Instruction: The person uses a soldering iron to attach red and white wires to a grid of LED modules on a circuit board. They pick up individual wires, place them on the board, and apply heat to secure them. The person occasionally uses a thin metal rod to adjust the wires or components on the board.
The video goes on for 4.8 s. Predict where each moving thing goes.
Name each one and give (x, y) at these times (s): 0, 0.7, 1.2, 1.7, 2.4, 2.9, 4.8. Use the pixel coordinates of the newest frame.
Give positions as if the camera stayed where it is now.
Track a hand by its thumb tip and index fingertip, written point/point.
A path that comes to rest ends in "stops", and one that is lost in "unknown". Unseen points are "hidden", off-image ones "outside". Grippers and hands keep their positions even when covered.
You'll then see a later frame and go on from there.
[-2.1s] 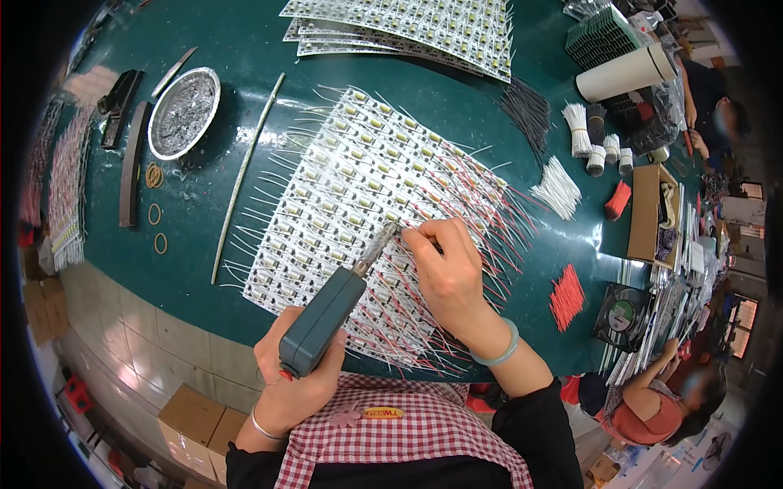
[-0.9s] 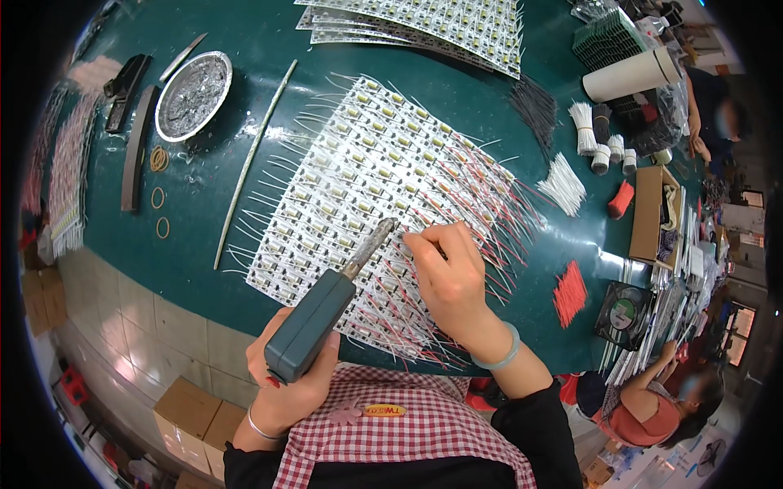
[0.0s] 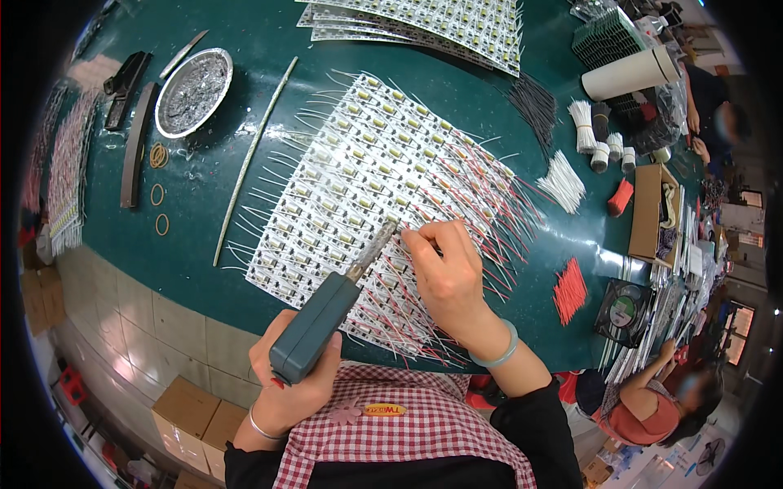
dark green soldering gun: (321, 317) (318, 315) (311, 318) (321, 315) (234, 301) (152, 282) (296, 338)
left hand: (332, 340)/(324, 332) (331, 337)/(324, 322) (326, 337)/(319, 322) (332, 335)/(324, 323) (258, 317)/(236, 300) (196, 294)/(171, 269) (315, 357)/(307, 342)

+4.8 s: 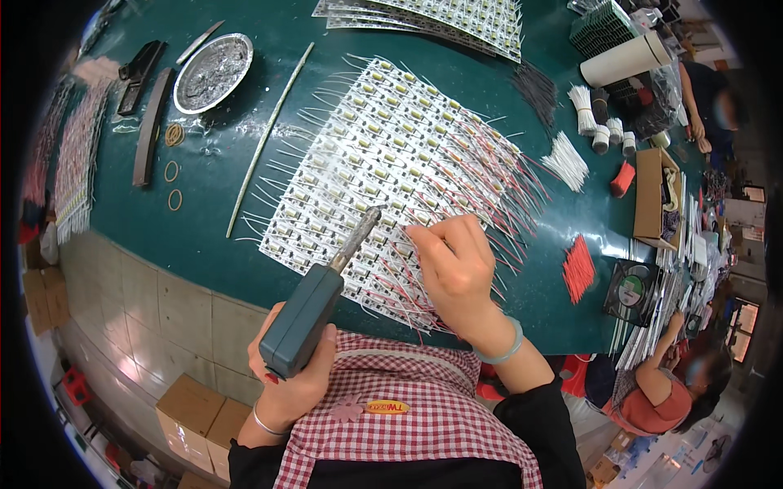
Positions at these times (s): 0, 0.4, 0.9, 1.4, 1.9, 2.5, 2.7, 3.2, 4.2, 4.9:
dark green soldering gun: (308, 312) (319, 317) (327, 318) (312, 322) (304, 329) (314, 333) (318, 331) (310, 335) (297, 349) (310, 347)
left hand: (327, 332)/(319, 315) (329, 338)/(324, 323) (332, 337)/(327, 330) (326, 341)/(321, 327) (321, 349)/(315, 332) (326, 353)/(319, 341) (326, 352)/(321, 341) (324, 355)/(317, 341) (314, 366)/(306, 350) (319, 363)/(313, 354)

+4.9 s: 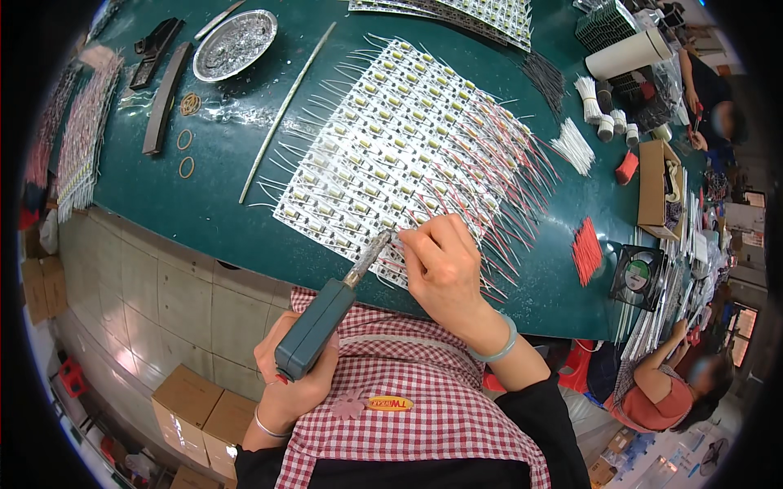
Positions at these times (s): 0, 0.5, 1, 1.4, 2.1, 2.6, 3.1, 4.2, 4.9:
dark green soldering gun: (321, 320) (306, 323) (319, 319) (304, 318) (133, 142) (144, 232) (154, 258) (229, 310) (304, 331)
left hand: (329, 339)/(324, 328) (326, 342)/(318, 324) (329, 339)/(325, 327) (323, 336)/(315, 319) (162, 157)/(156, 151) (180, 241)/(164, 228) (192, 264)/(174, 247) (269, 325)/(247, 300) (324, 350)/(313, 335)
right hand: (412, 245)/(408, 235) (412, 244)/(409, 238) (410, 243)/(409, 236) (409, 243)/(409, 238) (505, 179)/(508, 181) (527, 78)/(531, 78) (545, 75)/(548, 74) (500, 198)/(486, 185) (405, 261)/(397, 254)

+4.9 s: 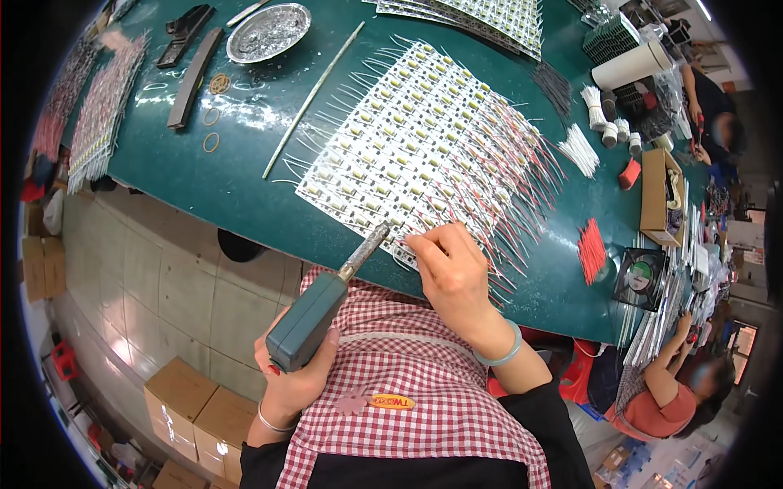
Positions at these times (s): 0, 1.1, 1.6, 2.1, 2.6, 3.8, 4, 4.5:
dark green soldering gun: (313, 313) (314, 315) (329, 311) (332, 312) (323, 313) (334, 311) stops

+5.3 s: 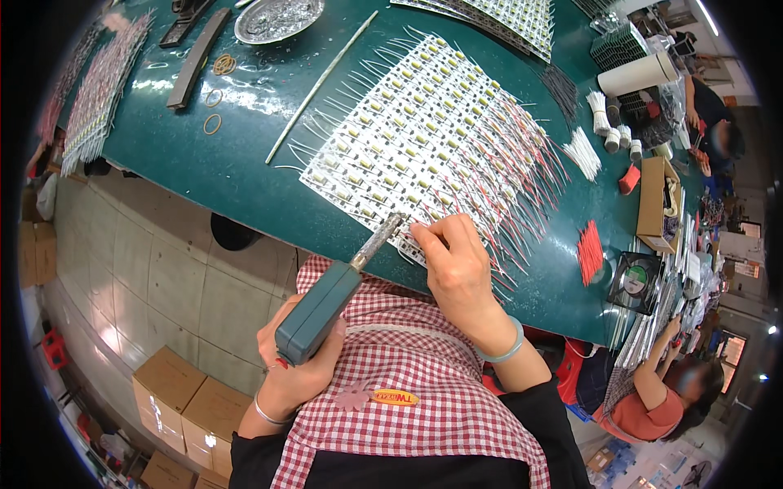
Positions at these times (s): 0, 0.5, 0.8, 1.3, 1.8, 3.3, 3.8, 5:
dark green soldering gun: (324, 304) (307, 307) (302, 310) (304, 314) (309, 317) (306, 322) (112, 145) (149, 89)
left hand: (337, 326)/(330, 311) (326, 328)/(317, 309) (324, 329)/(314, 312) (324, 332)/(314, 314) (325, 337)/(317, 319) (325, 339)/(317, 322) (186, 135)/(167, 121) (142, 102)/(128, 117)
right hand: (425, 243)/(417, 228) (449, 263)/(441, 240) (417, 266)/(404, 240) (416, 269)/(406, 240) (418, 261)/(405, 241) (415, 254)/(407, 244) (444, 273)/(438, 261) (458, 187)/(470, 127)

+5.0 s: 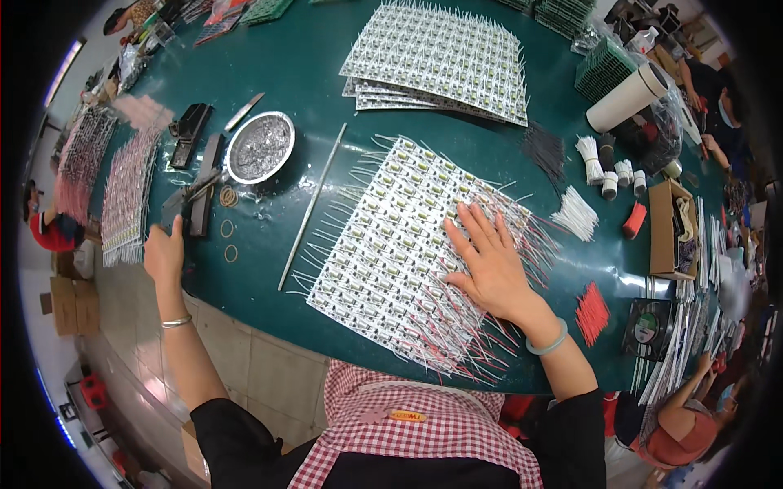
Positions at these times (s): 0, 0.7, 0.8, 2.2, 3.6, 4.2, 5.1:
long thin rod: (311, 207) (310, 246) (315, 269) (347, 340) (358, 313) (364, 300) (377, 281)
left hand: (171, 218)/(163, 229) (286, 297)/(282, 292) (291, 322)/(290, 318) (319, 401)/(323, 405) (331, 371)/(331, 364) (334, 356)/(333, 347) (345, 339)/(344, 325)
right hand: (446, 279)/(449, 223) (459, 260)/(458, 214) (461, 259)/(459, 214) (456, 255)/(456, 211) (454, 258)/(455, 214) unknown

